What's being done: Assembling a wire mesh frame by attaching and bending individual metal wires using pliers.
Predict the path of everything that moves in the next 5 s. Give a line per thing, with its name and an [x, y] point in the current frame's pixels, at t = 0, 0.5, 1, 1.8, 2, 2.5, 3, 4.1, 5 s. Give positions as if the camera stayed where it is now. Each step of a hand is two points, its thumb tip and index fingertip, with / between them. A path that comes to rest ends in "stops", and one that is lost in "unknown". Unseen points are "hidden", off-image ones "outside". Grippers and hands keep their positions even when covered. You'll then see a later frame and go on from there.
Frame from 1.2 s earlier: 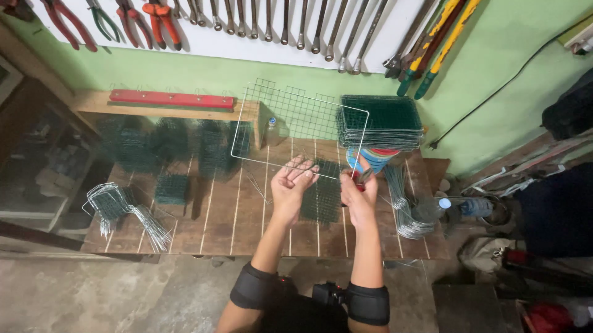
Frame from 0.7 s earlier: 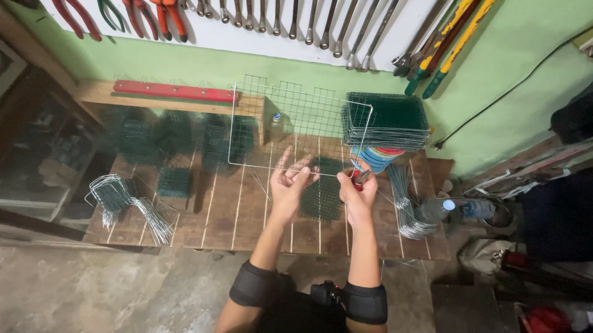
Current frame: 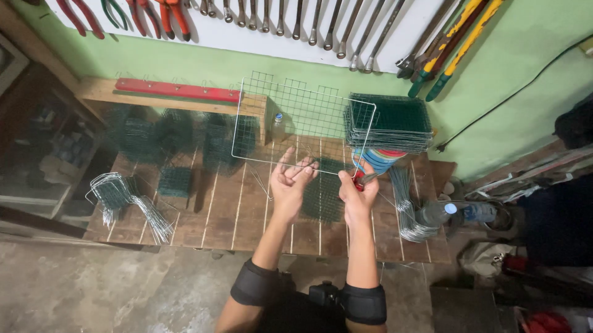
green wire mesh panel with silver wire frame: [304, 127] [302, 129] [301, 129] [302, 129] [302, 128] [296, 129] [302, 128] [301, 136] [281, 123]
red-handled pliers: [361, 179] [361, 181] [360, 181] [361, 181] [361, 181] [349, 184] [346, 185] [337, 180] [323, 179]
left hand: [309, 170]/[293, 149] [314, 171]/[311, 159] [314, 170]/[310, 159] [314, 171]/[310, 157] [317, 173]/[312, 158] [312, 171]/[307, 159] [318, 173]/[311, 159] [310, 172]/[301, 155] [304, 166]/[296, 152]
right hand: [340, 174]/[354, 157] [341, 174]/[355, 158] [340, 174]/[354, 158] [341, 174]/[356, 158] [341, 175]/[355, 158] [326, 182]/[355, 154] [326, 179]/[337, 171] [326, 178]/[336, 167] [319, 180]/[317, 175]

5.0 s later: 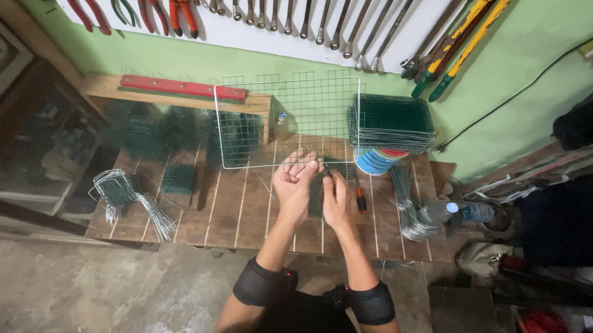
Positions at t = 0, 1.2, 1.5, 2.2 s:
green wire mesh panel with silver wire frame: [289, 120] [273, 111] [283, 101] [278, 108]
red-handled pliers: [329, 178] [310, 162] [324, 159] [312, 161]
left hand: [311, 164]/[303, 150] [297, 151]/[291, 141] [297, 149]/[292, 136] [291, 153]/[287, 138]
right hand: [326, 178]/[323, 173] [311, 160]/[300, 164] [316, 155]/[327, 145] [299, 157]/[303, 157]

